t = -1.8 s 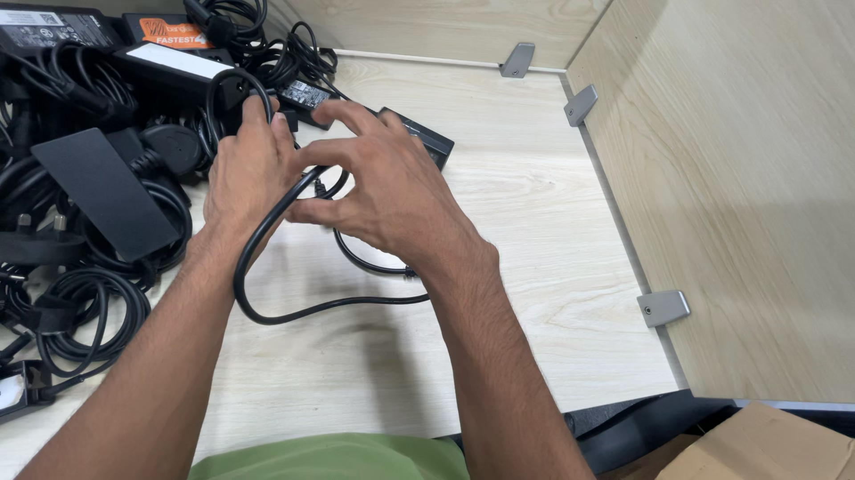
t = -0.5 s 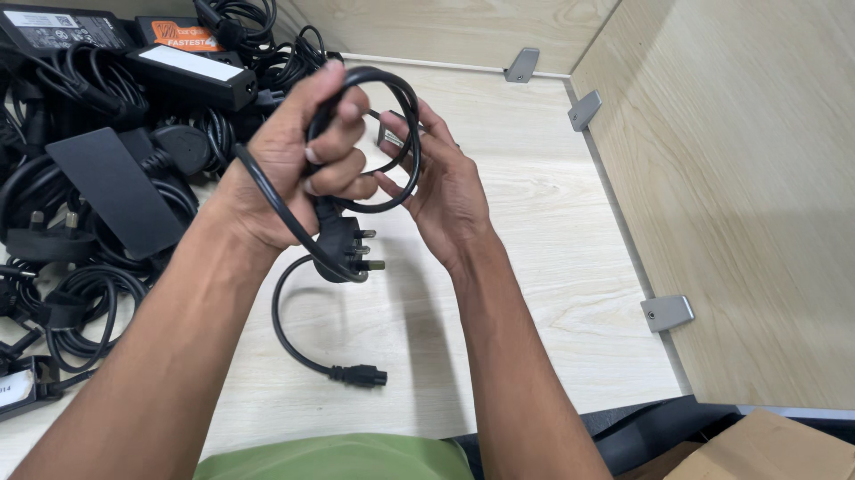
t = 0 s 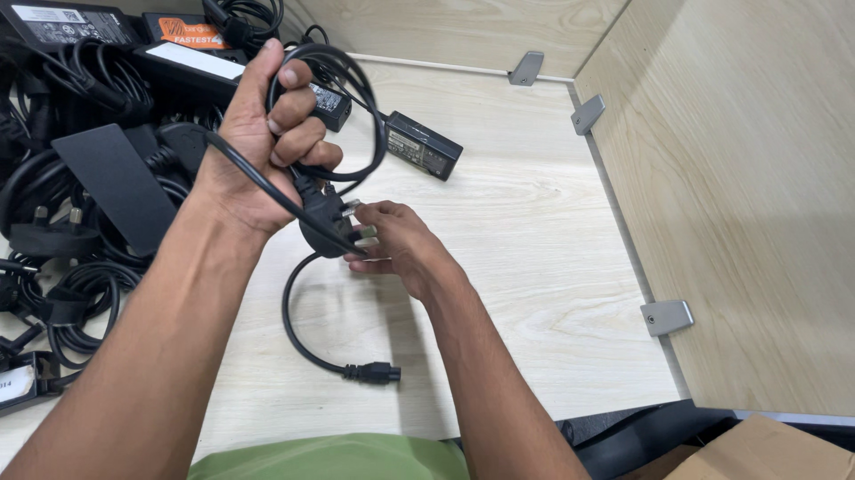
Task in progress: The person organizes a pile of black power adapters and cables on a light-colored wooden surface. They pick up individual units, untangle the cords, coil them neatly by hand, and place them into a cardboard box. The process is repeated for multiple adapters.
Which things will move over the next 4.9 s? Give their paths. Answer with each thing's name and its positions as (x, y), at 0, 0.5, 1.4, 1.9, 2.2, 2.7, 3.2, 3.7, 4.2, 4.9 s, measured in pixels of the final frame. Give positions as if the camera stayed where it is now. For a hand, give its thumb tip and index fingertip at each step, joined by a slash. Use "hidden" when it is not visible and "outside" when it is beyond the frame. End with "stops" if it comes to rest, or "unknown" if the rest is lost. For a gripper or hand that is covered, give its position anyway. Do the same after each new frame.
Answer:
black power cord with three-pin plug: (327, 167) (285, 150) (317, 134) (306, 128) (315, 151) (348, 140) (320, 154) (374, 172) (356, 138) (343, 155)
left hand: (266, 40)/(286, 86) (237, 63)/(265, 99) (194, 20)/(247, 36) (195, 15)/(275, 2) (337, 78)/(342, 37) (362, 119)/(362, 110) (305, 105)/(329, 157) (373, 152)/(354, 197) (285, 60)/(299, 101) (269, 73)/(280, 105)
right hand: (360, 201)/(352, 215) (372, 147)/(348, 205) (418, 138)/(380, 151) (417, 185)/(415, 165) (361, 237)/(359, 239) (385, 161)/(351, 209) (447, 121)/(408, 133) (509, 112)/(508, 117) (454, 130)/(422, 150) (486, 153)/(460, 154)

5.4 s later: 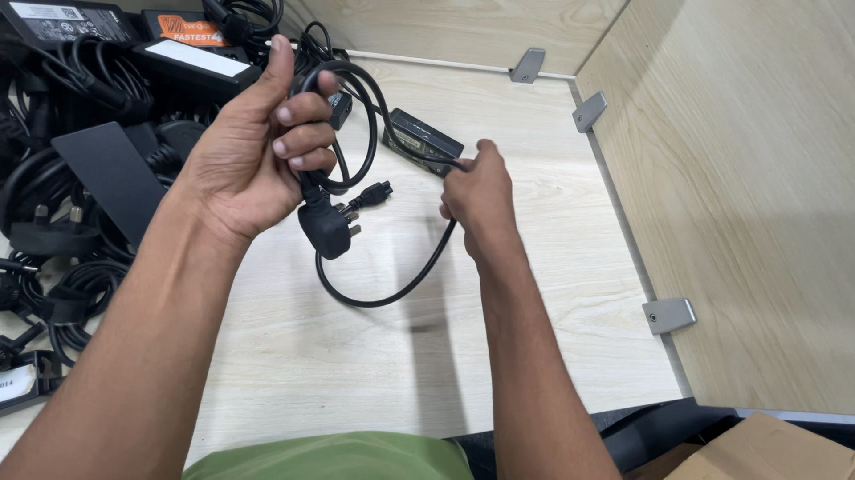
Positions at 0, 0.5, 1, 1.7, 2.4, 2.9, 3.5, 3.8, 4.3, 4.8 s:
black power cord with three-pin plug: (341, 153) (295, 150) (286, 140) (347, 153) (328, 171) (348, 176) (342, 135) (309, 122) (265, 83) (404, 225)
left hand: (279, 47)/(317, 88) (286, 45)/(316, 40) (226, 36)/(247, 41) (343, 98)/(360, 116) (295, 61)/(344, 113) (334, 124)/(336, 151) (281, 56)/(290, 94) (240, 44)/(258, 70) outside (375, 25)/(412, 103)
right hand: (452, 175)/(471, 144) (381, 207)/(364, 196) (348, 207)/(361, 194) (465, 88)/(419, 120) (367, 118)/(374, 148) (527, 19)/(468, 24) (374, 197)/(377, 174) (377, 183)/(379, 192) (349, 121)/(354, 155) (395, 140)/(372, 197)

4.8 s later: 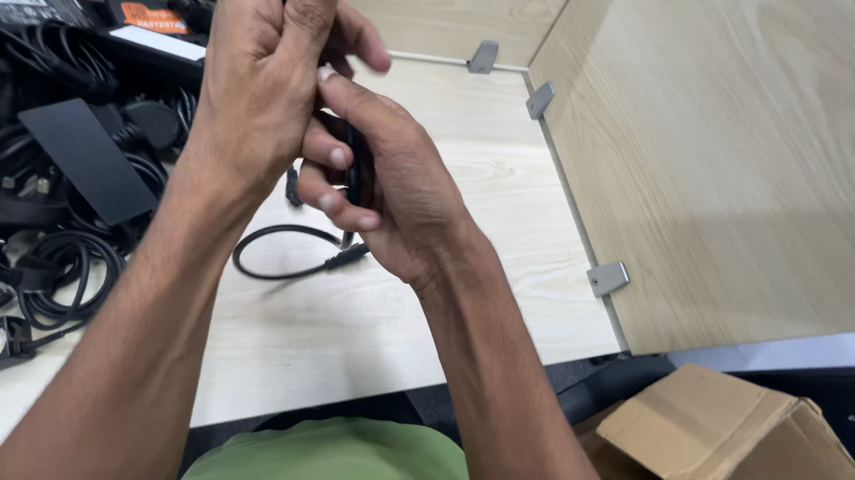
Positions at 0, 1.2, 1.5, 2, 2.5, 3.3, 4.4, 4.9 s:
black power cord with three-pin plug: (350, 147) (442, 478) outside (274, 460) (173, 387) (219, 281) (108, 251) (130, 313)
left hand: outside/(353, 44) (415, 457)/(454, 467) (395, 474)/outside outside (53, 392)/(141, 346) (100, 227)/(139, 290) outside (121, 204)/(164, 240)
right hand: (338, 69)/(321, 120) (489, 438)/(458, 315) (444, 421)/(402, 355) (281, 337)/(302, 318) (173, 337)/(211, 293) (305, 255)/(328, 247) (352, 261)/(333, 250) (207, 358)/(198, 335)

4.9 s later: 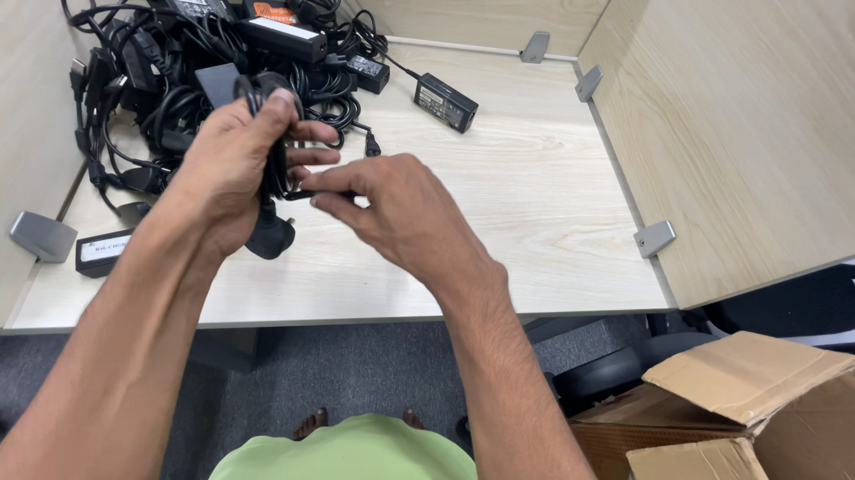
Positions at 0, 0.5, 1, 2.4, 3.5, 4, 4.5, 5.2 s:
black power cord with three-pin plug: (274, 167) (337, 208) (329, 186) (290, 159) (328, 205) (330, 155) (310, 156) (309, 178)
left hand: (279, 86)/(299, 118) (303, 107)/(313, 181) (300, 87)/(305, 166) (224, 62)/(255, 154) (337, 134)/(330, 172) (314, 99)/(317, 128) (288, 147)/(268, 157) (266, 162)/(256, 149)
right hand: (317, 210)/(311, 197) (320, 176)/(329, 113) (332, 165)/(355, 182) (285, 191)/(328, 168) (366, 204)/(382, 202) (367, 146)/(365, 171) (341, 158)/(348, 157) (344, 189)/(352, 172)

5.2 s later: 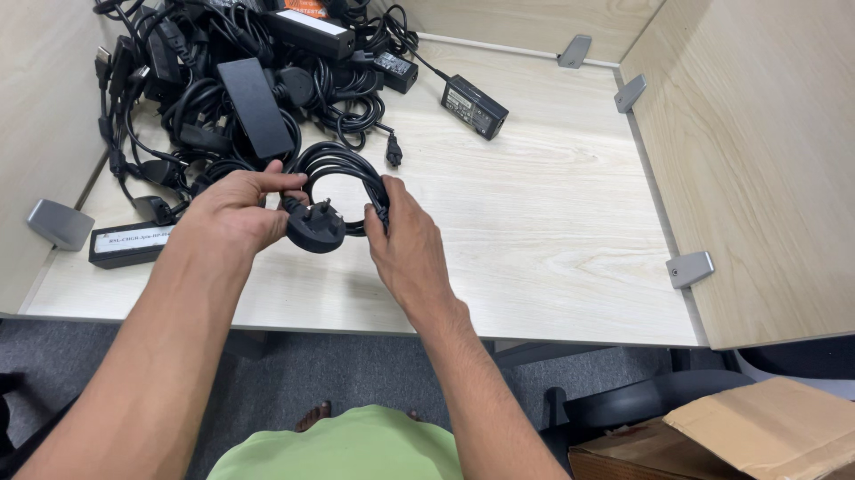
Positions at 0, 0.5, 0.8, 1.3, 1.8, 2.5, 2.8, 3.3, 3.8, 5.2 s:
black power cord with three-pin plug: (337, 193) (315, 202) (336, 181) (347, 176) (329, 186) (373, 183) (372, 181) (398, 164) (472, 188) outside
left hand: (295, 174)/(286, 159) (281, 193)/(267, 167) (290, 155)/(294, 140) (348, 165)/(341, 161) (315, 210)/(316, 187) (346, 194)/(346, 199) (343, 192)/(346, 198) (379, 145)/(389, 163) (479, 154)/(479, 177) outside
right hand: (370, 208)/(380, 190) (332, 251)/(353, 182) (330, 222)/(361, 182) (353, 198)/(367, 194) (343, 198)/(350, 194) (399, 191)/(400, 181) (401, 188)/(400, 183) (441, 185)/(433, 176) (546, 198)/(534, 204) outside

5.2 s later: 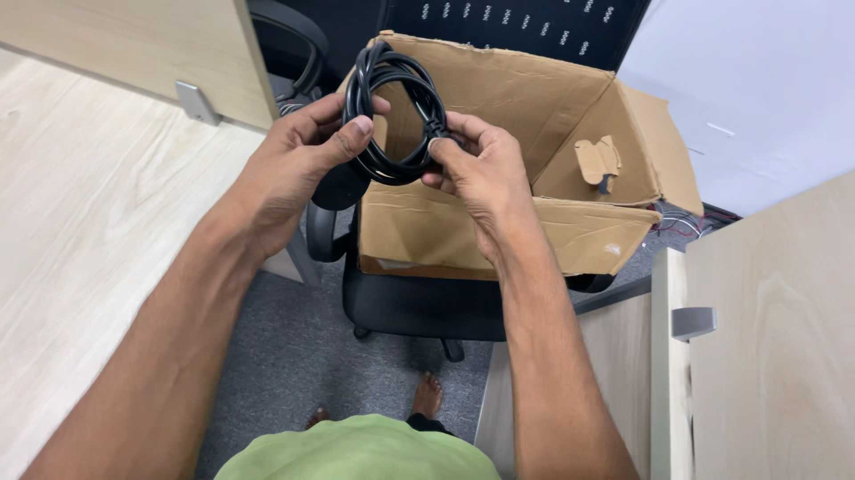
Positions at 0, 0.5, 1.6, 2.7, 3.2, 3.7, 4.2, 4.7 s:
black power cord with three-pin plug: (390, 115) (514, 94) (523, 188) (525, 211) (476, 206) (476, 206) hidden hidden
left hand: (373, 128)/(386, 119) (513, 75)/(513, 76) (534, 155)/(516, 169) (526, 200)/(515, 196) (485, 157)/(486, 156) (322, 72)/(329, 62) outside outside
right hand: (431, 140)/(425, 118) (582, 104)/(545, 103) (553, 185)/(552, 191) (554, 212)/(553, 213) (521, 159)/(528, 156) (360, 72)/(360, 57) (19, 205)/outside outside

